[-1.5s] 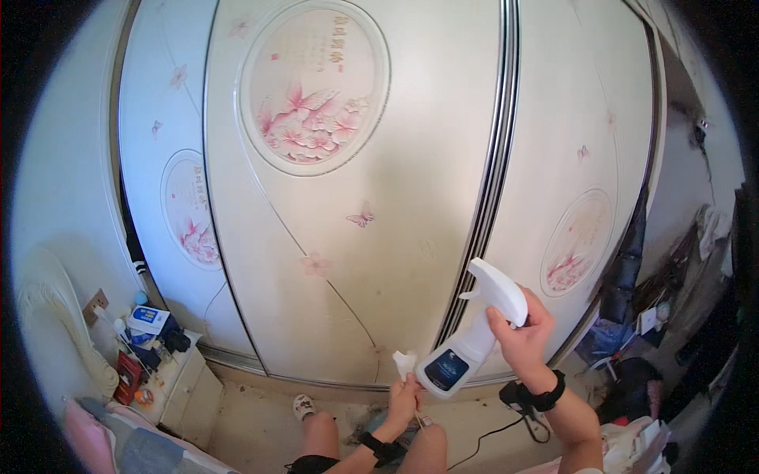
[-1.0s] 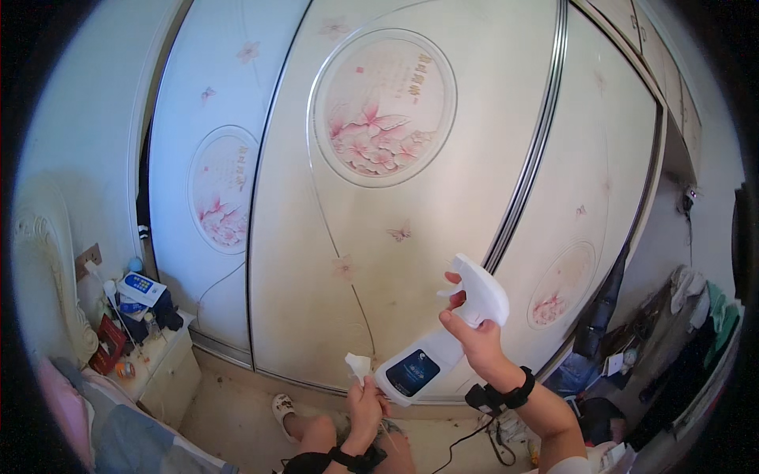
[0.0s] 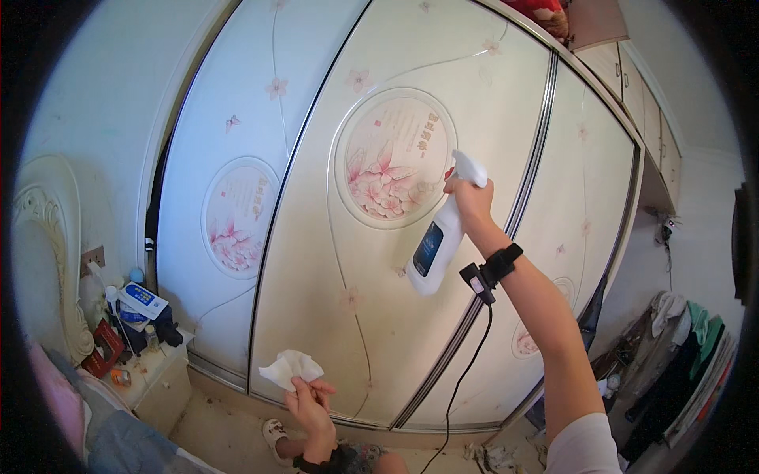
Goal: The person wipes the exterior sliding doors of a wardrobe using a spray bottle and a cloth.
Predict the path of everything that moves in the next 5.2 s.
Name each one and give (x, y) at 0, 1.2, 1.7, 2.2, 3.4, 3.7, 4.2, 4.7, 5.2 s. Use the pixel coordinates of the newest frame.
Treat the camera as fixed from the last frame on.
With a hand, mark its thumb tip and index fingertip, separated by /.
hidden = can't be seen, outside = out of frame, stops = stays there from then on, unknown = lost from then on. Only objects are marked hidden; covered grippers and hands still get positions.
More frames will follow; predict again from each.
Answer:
white spray bottle: (442, 235) (512, 220) (510, 269) (462, 286) (354, 226) (344, 293) (354, 330) (380, 323) (425, 388)
white wiping cloth: (291, 370) (293, 372) (296, 373) (302, 373) (249, 372) (240, 374) (252, 372) (262, 372) (279, 373)
thin wooden stick: (344, 422) (356, 419) (353, 417) (361, 419) (314, 411) (305, 408) (315, 408) (321, 408) (334, 410)
left hand: (289, 376)/(315, 382) (292, 379)/(315, 389) (297, 380)/(320, 387) (306, 380)/(330, 393) (251, 380)/(271, 383) (245, 379)/(274, 388) (256, 378)/(278, 383) (264, 379)/(289, 389) (282, 377)/(301, 384)
right hand: (450, 186)/(451, 177) (526, 170)/(528, 170) (521, 228)/(522, 225) (463, 243)/(460, 235) (350, 180)/(354, 179) (337, 253)/(339, 251) (346, 299)/(346, 293) (380, 292)/(382, 285) (429, 365)/(432, 355)

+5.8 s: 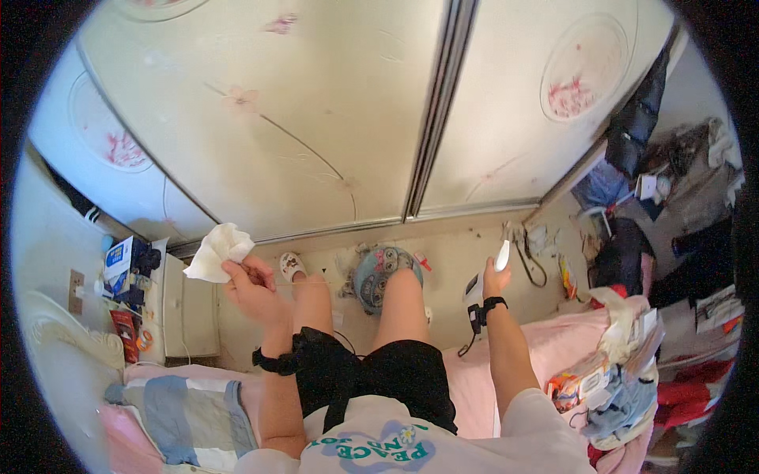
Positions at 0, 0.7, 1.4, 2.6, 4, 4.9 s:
white spray bottle: (484, 288) (488, 305) (527, 244) (555, 250) (374, 196) (429, 213)
white wiping cloth: (219, 252) (318, 215) (180, 275) (153, 283) (145, 290) (151, 287)
thin wooden stick: (296, 283) (280, 292) (262, 302) (235, 310) (218, 305) hidden
left hand: (223, 260)/(257, 272) (316, 225)/(340, 244) (184, 282)/(215, 288) (158, 288)/(183, 281) (150, 295)/(177, 294) (155, 293)/(181, 292)
right hand: (490, 259)/(501, 260) (490, 283)/(499, 279) (540, 213)/(551, 198) (579, 212)/(586, 193) (370, 157)/(363, 134) (429, 167)/(429, 154)

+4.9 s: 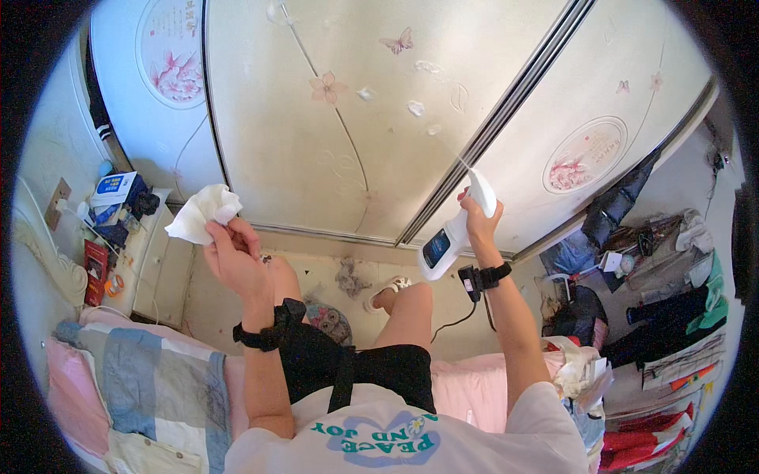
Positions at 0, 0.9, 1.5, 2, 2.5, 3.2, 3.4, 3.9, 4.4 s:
white spray bottle: (454, 233) (470, 258) (461, 256) (451, 245) (448, 210) (399, 224) (393, 231) (390, 251) (362, 216)
white wiping cloth: (204, 213) (213, 212) (218, 212) (198, 217) (187, 224) (164, 236) (164, 238) (163, 238) (155, 242)
thin wooden stick: hidden hidden hidden (280, 266) (272, 261) (249, 262) (248, 263) (244, 264) (236, 263)
left hand: (206, 221)/(239, 230) (218, 218)/(250, 230) (219, 219)/(251, 226) (201, 224)/(234, 224) (192, 229)/(215, 227) (170, 240)/(198, 242) (169, 242)/(198, 243) (167, 242)/(196, 243) (158, 248)/(183, 236)
right hand: (465, 198)/(466, 189) (479, 220)/(477, 212) (467, 220)/(464, 210) (461, 214)/(455, 192) (462, 177)/(459, 144) (394, 183)/(389, 172) (385, 195)/(383, 187) (376, 217)/(376, 212) (354, 181)/(350, 171)

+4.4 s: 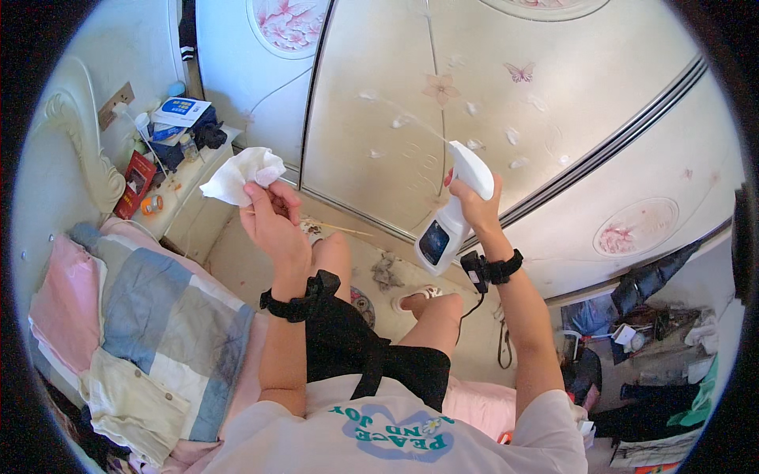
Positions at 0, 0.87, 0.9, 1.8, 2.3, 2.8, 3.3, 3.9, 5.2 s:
white spray bottle: (449, 220) (431, 249) (430, 250) (421, 290) (413, 305) (423, 308) (427, 313) (448, 288) (444, 270)
white wiping cloth: (242, 174) (233, 179) (232, 179) (267, 173) (287, 166) (301, 166) (302, 168) stops
thin wooden stick: (326, 225) (317, 228) (316, 228) (343, 233) (353, 230) (364, 235) (364, 238) (364, 237) hidden
left hand: (244, 181)/(275, 178) (235, 185)/(263, 181) (235, 186)/(263, 182) (267, 180)/(299, 193) (287, 176)/(316, 187) (301, 175)/(327, 185) (300, 176)/(329, 193) stops
right hand: (453, 185)/(451, 175) (426, 211)/(425, 204) (426, 213)/(426, 205) (429, 258)/(430, 253) (427, 276)/(432, 268) (444, 285)/(446, 281) (452, 294)/(452, 291) (465, 264)/(467, 258) (456, 239)/(459, 231)

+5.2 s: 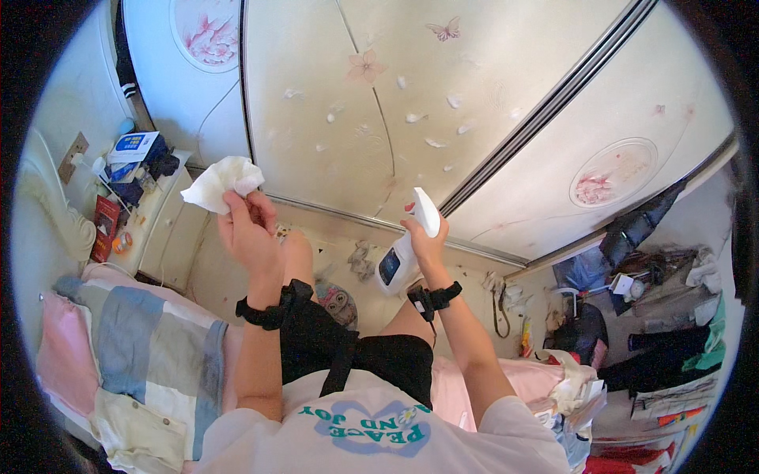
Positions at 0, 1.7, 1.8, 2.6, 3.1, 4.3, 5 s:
white spray bottle: (403, 251) (365, 248) (367, 245) (397, 177) (475, 238) (449, 359) hidden
white wiping cloth: (222, 184) (218, 188) (218, 187) (215, 187) (231, 184) (405, 182) (409, 200)
left hand: (224, 190)/(255, 200) (219, 193)/(242, 197) (219, 192)/(241, 194) (214, 197)/(245, 200) (228, 196)/(252, 203) (400, 187)/(403, 219) (409, 205)/(415, 232)
right hand: (409, 217)/(412, 207) (350, 222)/(352, 209) (350, 221)/(354, 208) (410, 154)/(416, 133) (496, 215)/(506, 206) (460, 355)/(460, 364) (455, 320)/(457, 323)

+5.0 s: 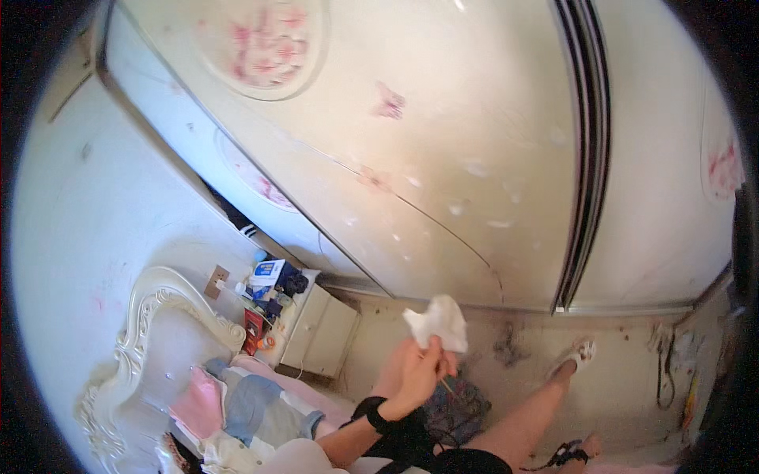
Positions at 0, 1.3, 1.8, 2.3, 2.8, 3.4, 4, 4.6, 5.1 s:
white wiping cloth: (438, 324) (364, 351) (386, 302) (544, 168) (407, 3) outside outside (212, 13) (211, 17)
thin wooden stick: (452, 392) hidden hidden hidden hidden (226, 194) (222, 188) (227, 197) hidden
left hand: (432, 333)/(452, 357) (309, 362)/(326, 365) (244, 345)/(275, 339) (312, 293)/(352, 288) (271, 211)/(297, 207) (204, 188)/(222, 186) (201, 177)/(221, 177) (206, 188)/(225, 185) (206, 194)/(224, 193)
right hand: (597, 406)/(601, 408) (371, 355)/(383, 336) (395, 318)/(409, 286) (566, 169)/(549, 152) (420, 2)/outside outside (240, 13)/outside (219, 46)/(207, 14) (220, 56)/(204, 27)

